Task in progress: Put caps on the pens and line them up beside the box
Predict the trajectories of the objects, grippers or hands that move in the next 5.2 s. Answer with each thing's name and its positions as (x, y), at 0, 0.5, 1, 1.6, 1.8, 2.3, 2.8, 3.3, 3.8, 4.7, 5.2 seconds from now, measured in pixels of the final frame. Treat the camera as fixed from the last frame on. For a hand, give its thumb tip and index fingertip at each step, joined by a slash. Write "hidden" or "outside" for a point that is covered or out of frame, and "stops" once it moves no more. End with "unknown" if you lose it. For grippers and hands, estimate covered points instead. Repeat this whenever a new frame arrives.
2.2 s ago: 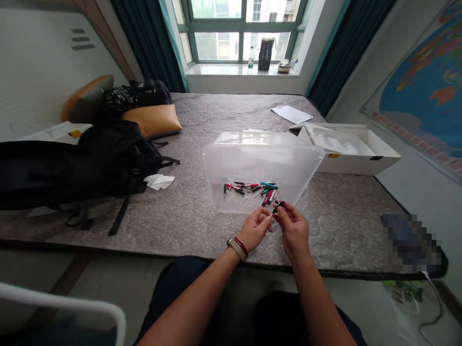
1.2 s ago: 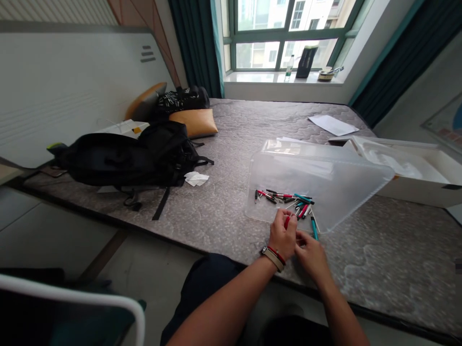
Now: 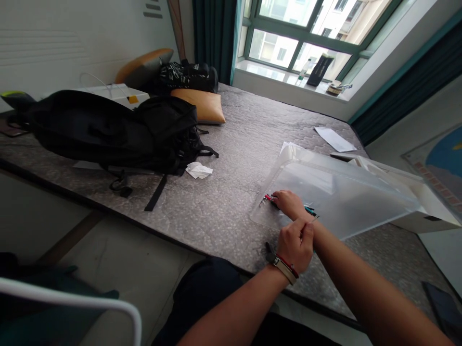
red pen: (300, 232) (302, 233) (302, 229) (303, 228) (301, 228) (292, 219) (296, 224) (297, 226) (297, 226) (306, 234) (305, 236)
black pen grip sleeve: (267, 248) (267, 248) (267, 248) (267, 248) (267, 248) (267, 248) (267, 248) (267, 248) (267, 248) (267, 248) (325, 242)
left hand: (311, 225)/(315, 234) (311, 226)/(315, 234) (309, 224)/(313, 232) (309, 224)/(313, 233) (308, 222)/(311, 232) (297, 214)/(303, 224) (303, 219)/(305, 230) (304, 221)/(308, 231) (308, 223)/(308, 232) (315, 231)/(318, 235) (315, 234)/(314, 241)
right hand: (275, 198)/(274, 199) (274, 199)/(272, 199) (275, 199)/(275, 201) (278, 198)/(277, 201) (276, 199)/(276, 202) (282, 195)/(282, 196) (311, 207)/(307, 207) (314, 211)/(311, 212) (308, 218)/(306, 218) (274, 252)/(270, 242) (332, 245)/(328, 235)

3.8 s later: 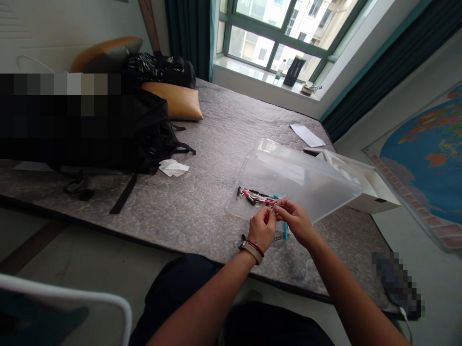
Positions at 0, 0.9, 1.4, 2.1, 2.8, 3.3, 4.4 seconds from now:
red pen: (267, 215) (274, 222) (274, 224) (282, 235) (279, 233) (282, 235) (283, 238)
black pen grip sleeve: (244, 236) (244, 236) (293, 228) (302, 231) (294, 229) (296, 233) (293, 237)
left hand: (276, 211)/(277, 220) (281, 218)/(284, 221) (282, 222)/(283, 228) (289, 236)/(288, 242) (282, 239)/(287, 231) (288, 241)/(290, 236) (291, 241)/(292, 240)
right hand: (275, 207)/(275, 208) (249, 243)/(245, 234) (298, 229)/(295, 221) (309, 233)/(306, 224) (297, 234)/(295, 228) (294, 233)/(295, 226) (298, 233)/(296, 230)

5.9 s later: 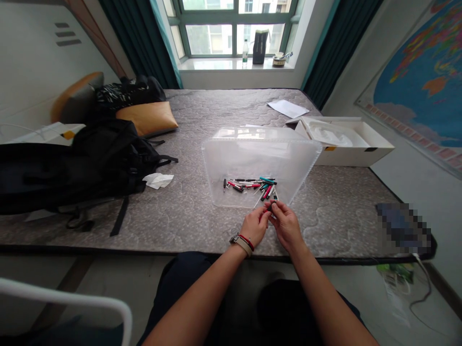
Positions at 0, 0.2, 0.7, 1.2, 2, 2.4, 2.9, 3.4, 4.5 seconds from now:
red pen: (265, 212) (266, 213) (266, 213) (266, 212) (269, 214) (270, 214) (267, 216) (266, 211) (275, 217)
black pen grip sleeve: (271, 208) (271, 208) (272, 208) (272, 205) (276, 207) (277, 208) (273, 209) (270, 204) (281, 209)
left hand: (270, 213)/(273, 216) (270, 213)/(273, 219) (271, 213)/(274, 221) (270, 211)/(274, 221) (271, 213)/(274, 221) (272, 214)/(274, 222) (270, 214)/(274, 221) (268, 212)/(272, 219) (277, 217)/(283, 224)
right hand: (274, 205)/(273, 202) (275, 205)/(274, 205) (273, 206)/(272, 203) (275, 205)/(273, 202) (283, 204)/(283, 203) (285, 204)/(285, 203) (279, 204)/(278, 204) (298, 201)/(297, 201) (271, 207)/(271, 206)

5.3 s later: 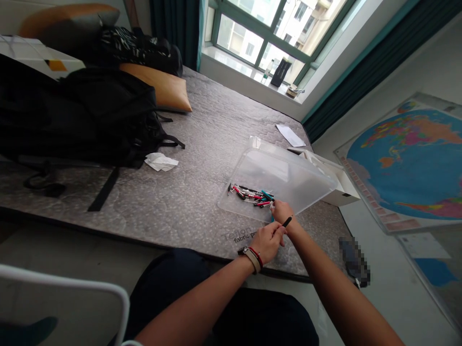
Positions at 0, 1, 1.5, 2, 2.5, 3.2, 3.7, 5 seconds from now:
red pen: (278, 229) (278, 228) (276, 227) (279, 229) (278, 230) (279, 230) (280, 232) (283, 239)
black pen grip sleeve: (287, 222) (285, 220) (283, 219) (286, 223) (286, 224) (288, 225) (290, 227) (290, 234)
left hand: (284, 228)/(288, 235) (281, 226)/(285, 233) (280, 224)/(284, 231) (282, 229)/(286, 235) (284, 230)/(285, 236) (285, 231)/(286, 236) (286, 233)/(288, 239) (289, 242)/(290, 250)
right hand: (273, 209)/(273, 207) (274, 206)/(270, 208) (275, 207)/(272, 206) (296, 217)/(296, 216) (294, 218)/(292, 218) (294, 221)/(297, 227) (296, 226)/(303, 234) (293, 229)/(304, 239)

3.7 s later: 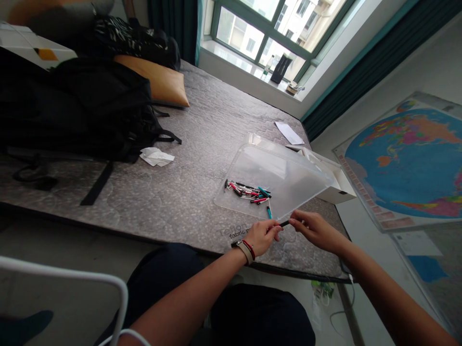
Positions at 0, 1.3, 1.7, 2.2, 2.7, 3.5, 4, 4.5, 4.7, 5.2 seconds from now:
red pen: (274, 228) (277, 234) (273, 232) (271, 247) (270, 247) hidden hidden hidden (252, 202) (254, 209)
black pen grip sleeve: (284, 223) (284, 229) (279, 226) (270, 258) (272, 260) hidden hidden hidden (264, 205) (263, 216)
left hand: (280, 228)/(282, 234) (283, 237)/(284, 245) (282, 237)/(280, 236) (277, 241)/(274, 246) (271, 241)/(272, 232) (274, 243)/(275, 243) unknown
right hand: (290, 222)/(297, 229) (286, 224)/(297, 234) (277, 214)/(288, 224) (232, 195)/(232, 194) (238, 188)/(237, 186) (226, 193)/(224, 192) (228, 189)/(224, 188) (246, 186)/(241, 183) (275, 204)/(274, 200) (269, 218)/(267, 215)

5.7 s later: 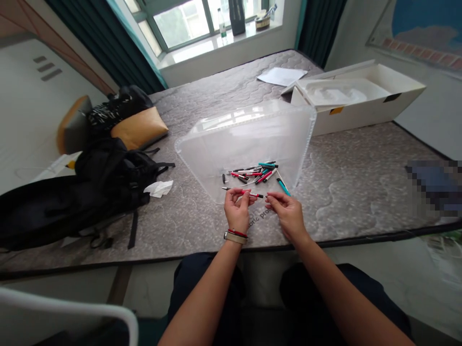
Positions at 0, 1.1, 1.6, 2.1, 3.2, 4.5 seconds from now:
red pen: (245, 193) (248, 196) (248, 198) (247, 197) (248, 198) (246, 203)
right hand: (269, 198)/(268, 194) (266, 200)/(263, 203) (267, 197)/(263, 207) (261, 202)/(261, 207) (264, 202)/(263, 204) (251, 221)/(243, 213)

